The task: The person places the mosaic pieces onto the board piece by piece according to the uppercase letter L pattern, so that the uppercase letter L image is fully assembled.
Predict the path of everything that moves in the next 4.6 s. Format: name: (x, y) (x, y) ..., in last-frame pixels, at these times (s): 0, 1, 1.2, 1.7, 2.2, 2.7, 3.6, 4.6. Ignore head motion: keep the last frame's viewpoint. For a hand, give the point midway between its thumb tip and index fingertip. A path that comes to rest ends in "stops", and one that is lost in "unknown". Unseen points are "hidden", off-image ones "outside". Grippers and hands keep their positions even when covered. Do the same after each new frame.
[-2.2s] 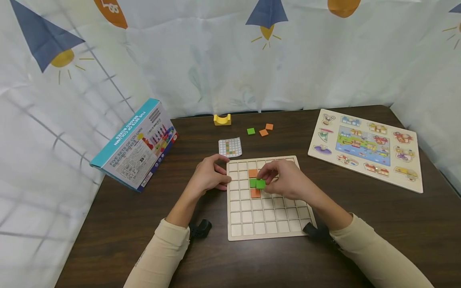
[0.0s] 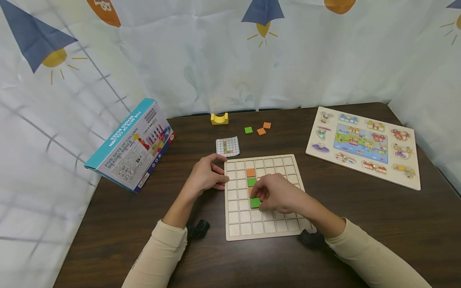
right hand: (252, 206) (251, 207) (250, 207) (252, 201) (260, 175) (267, 144) (261, 124) (261, 126)

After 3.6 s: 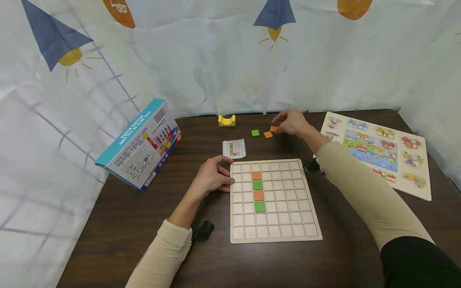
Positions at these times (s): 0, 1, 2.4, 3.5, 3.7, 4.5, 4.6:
orange square mosaic tile: (274, 129) (273, 129) (278, 135) (281, 150) (281, 154) (277, 170) (275, 172)
right hand: (269, 127) (268, 128) (273, 134) (276, 151) (276, 154) (271, 171) (270, 173)

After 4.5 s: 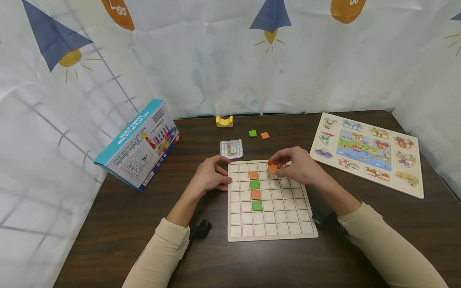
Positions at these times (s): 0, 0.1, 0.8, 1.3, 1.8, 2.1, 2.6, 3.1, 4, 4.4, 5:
orange square mosaic tile: (273, 169) (272, 170) (268, 186) (265, 193) (264, 199) (262, 206) (261, 215) stops
right hand: (267, 170) (266, 172) (263, 189) (260, 194) (258, 202) (258, 209) (256, 218) (255, 220) (253, 220) (253, 219) (255, 213)

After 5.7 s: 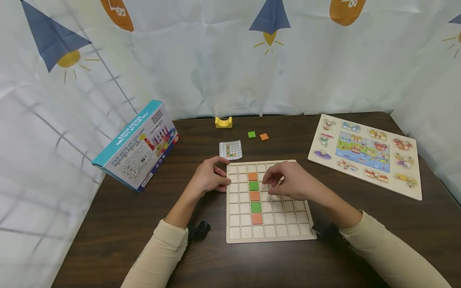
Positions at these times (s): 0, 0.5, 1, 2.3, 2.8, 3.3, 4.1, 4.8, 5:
green square mosaic tile: (251, 134) (251, 134) (251, 134) (250, 135) (250, 135) (250, 134) (256, 136) (260, 142) (262, 145)
right hand: (261, 190) (259, 160) (254, 140) (244, 134) (245, 134) (246, 135) (251, 136) (256, 142) (257, 146)

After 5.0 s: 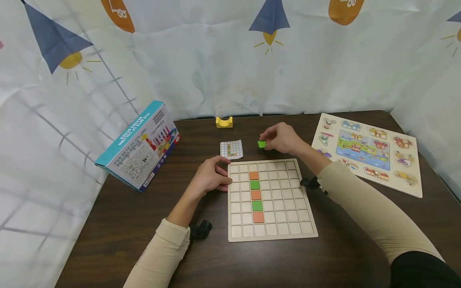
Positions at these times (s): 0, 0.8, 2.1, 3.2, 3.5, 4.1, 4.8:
green square mosaic tile: (262, 144) (265, 160) (270, 189) (271, 205) (270, 211) (270, 215) (270, 215)
right hand: (257, 145) (261, 162) (265, 193) (268, 209) (268, 214) (266, 219) (266, 220)

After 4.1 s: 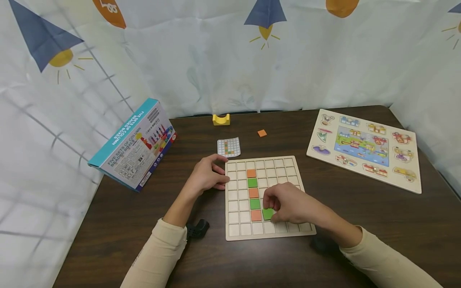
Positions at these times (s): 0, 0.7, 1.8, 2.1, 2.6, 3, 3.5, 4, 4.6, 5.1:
right hand: (264, 218) (263, 218) (266, 196) (266, 184) (264, 161) (263, 148) (260, 135) (257, 132) stops

